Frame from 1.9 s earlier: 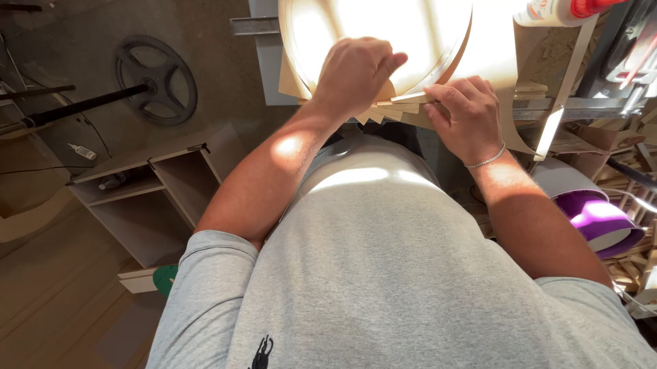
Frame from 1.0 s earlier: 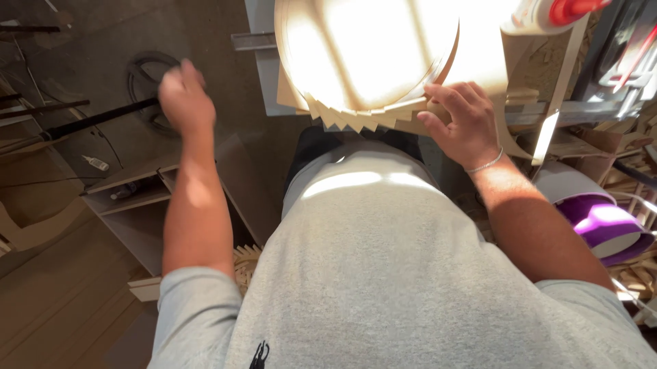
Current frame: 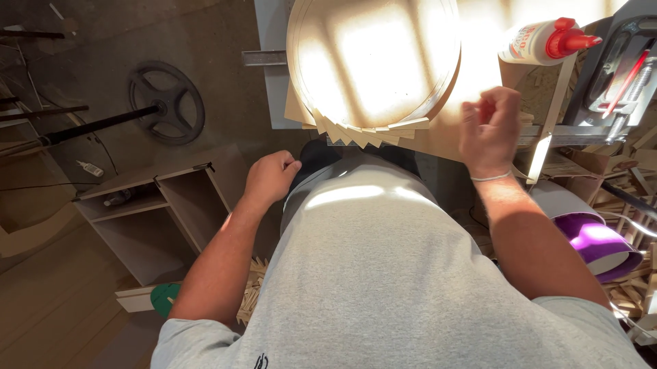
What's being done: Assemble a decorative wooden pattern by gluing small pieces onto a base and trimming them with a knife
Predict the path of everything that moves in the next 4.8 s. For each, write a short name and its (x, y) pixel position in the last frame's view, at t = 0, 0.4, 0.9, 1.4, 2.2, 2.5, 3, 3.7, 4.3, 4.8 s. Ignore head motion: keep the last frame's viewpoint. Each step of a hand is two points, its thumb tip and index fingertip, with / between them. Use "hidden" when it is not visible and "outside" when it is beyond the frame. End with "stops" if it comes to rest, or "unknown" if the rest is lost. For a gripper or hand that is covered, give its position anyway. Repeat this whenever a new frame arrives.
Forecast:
left hand: (298, 164)/(294, 172) (286, 147)/(280, 166) (387, 122)/(387, 124) (392, 111)/(386, 113) (392, 125)/(386, 126) (392, 124)/(386, 127) (392, 121)/(387, 124) (402, 96)/(367, 108) (391, 89)/(389, 100) (387, 69)/(378, 91)
right hand: (468, 101)/(482, 97) (556, 105)/(533, 139) (428, 118)/(432, 114) (420, 121)/(424, 120) (421, 120)/(424, 118) (419, 121)/(426, 114) (413, 133)/(416, 121) (426, 133)/(427, 124) (399, 125)/(405, 130) (404, 126)/(408, 128)

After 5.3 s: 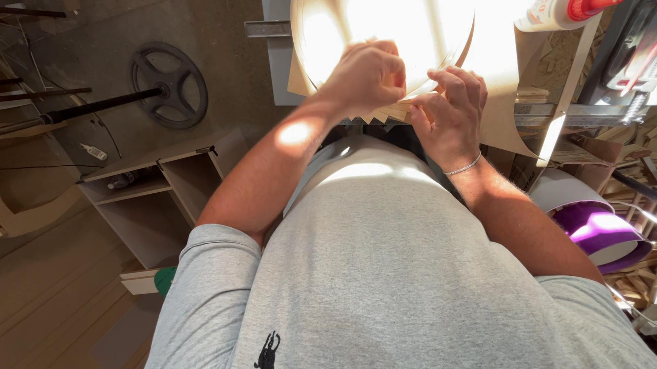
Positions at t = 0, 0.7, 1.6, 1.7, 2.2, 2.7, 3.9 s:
left hand: (404, 92)/(398, 98) (399, 103)/(396, 107) (403, 101)/(395, 107) (402, 101)/(395, 107) (355, 44)/(361, 49) (357, 96)/(350, 73) (372, 99)/(365, 106)
right hand: (417, 101)/(419, 106) (417, 99)/(419, 104) (414, 99)/(417, 105) (413, 98)/(417, 104) (450, 109)/(456, 115) (410, 119)/(420, 118) (398, 100)/(399, 106)

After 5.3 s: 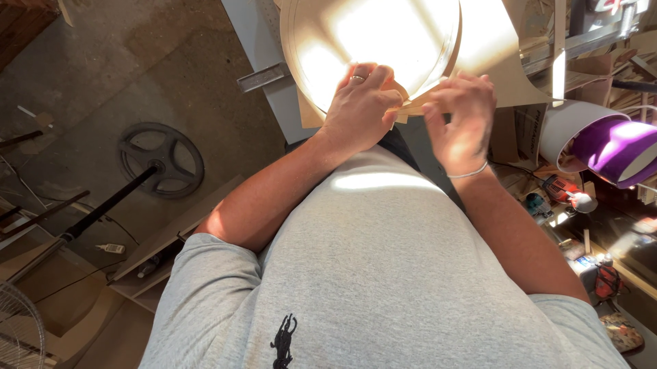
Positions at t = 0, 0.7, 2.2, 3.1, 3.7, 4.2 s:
small wooden strip: (416, 99) (415, 100) (432, 89) stops
left hand: (388, 114)/(394, 112) (380, 121)/(389, 111) (410, 101)/(409, 107) (257, 30)/(287, 84) (276, 57)/(287, 64) (270, 79)/(303, 114)
right hand: (421, 100)/(426, 114) (403, 116)/(412, 111) (449, 83)/(450, 89) (517, 119)/(504, 139) (492, 136)/(490, 137) (485, 137)/(485, 136)

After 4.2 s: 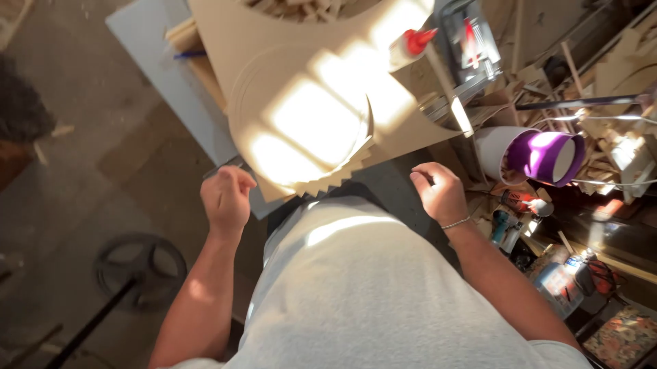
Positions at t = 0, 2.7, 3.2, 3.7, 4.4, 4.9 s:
left hand: (222, 168)/(255, 189) (295, 205)/(286, 225) unknown
right hand: (413, 172)/(413, 171) (444, 244)/(442, 258) (643, 167)/(650, 170) outside outside outside/(637, 152)

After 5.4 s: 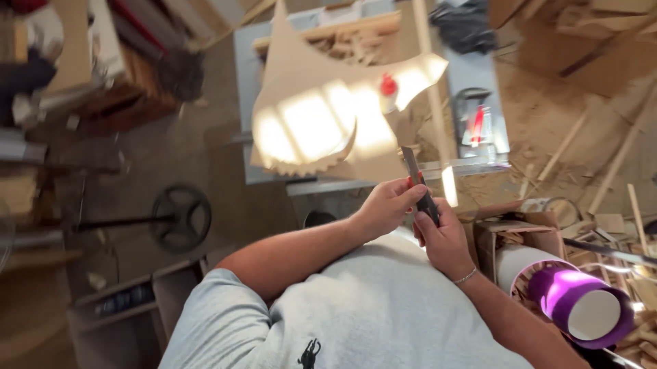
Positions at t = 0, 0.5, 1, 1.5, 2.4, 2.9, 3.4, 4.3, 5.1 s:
round wooden base with sawtooth rim: (305, 123) (305, 123) (305, 123) (315, 114) (317, 105) (310, 102) (284, 90) stops
black and orange utility knife: (421, 190) (346, 164) (303, 138) (398, 162) (363, 154) (358, 125) (291, 105) (272, 108) (270, 106)
left hand: (430, 187)/(428, 200) (349, 164)/(348, 171) (277, 146)/(286, 142) (257, 117)/(257, 110) (269, 84)/(277, 76) (263, 74)/(266, 79) (276, 147)/(249, 121) stops
right hand: (420, 210)/(419, 214) (349, 186)/(351, 182) (298, 145)/(303, 129) (385, 155)/(403, 164) (353, 144)/(351, 139) (362, 108)/(357, 128) (285, 113)/(286, 107) (267, 117)/(268, 114) (265, 114)/(264, 111)

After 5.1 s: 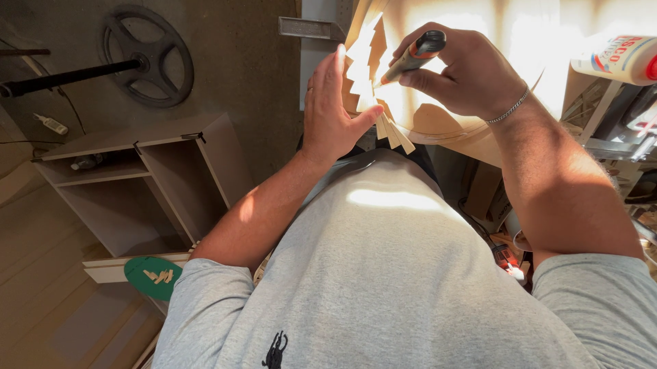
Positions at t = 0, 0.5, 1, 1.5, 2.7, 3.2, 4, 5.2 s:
black and orange utility knife: (411, 58) (415, 59) (421, 62) (442, 50) (430, 92) (423, 82) (414, 56) (421, 64)
left hand: (377, 107)/(339, 49) (378, 108)/(339, 48) (378, 107)/(338, 48) (377, 109)/(337, 50) (383, 121)/(338, 60) stops
right hand: (396, 74)/(395, 62) (402, 75)/(399, 65) (409, 77)/(403, 72) (424, 63)/(421, 51) (419, 106)/(413, 89) (412, 99)/(407, 83) (403, 74)/(390, 72) (408, 80)/(404, 69)

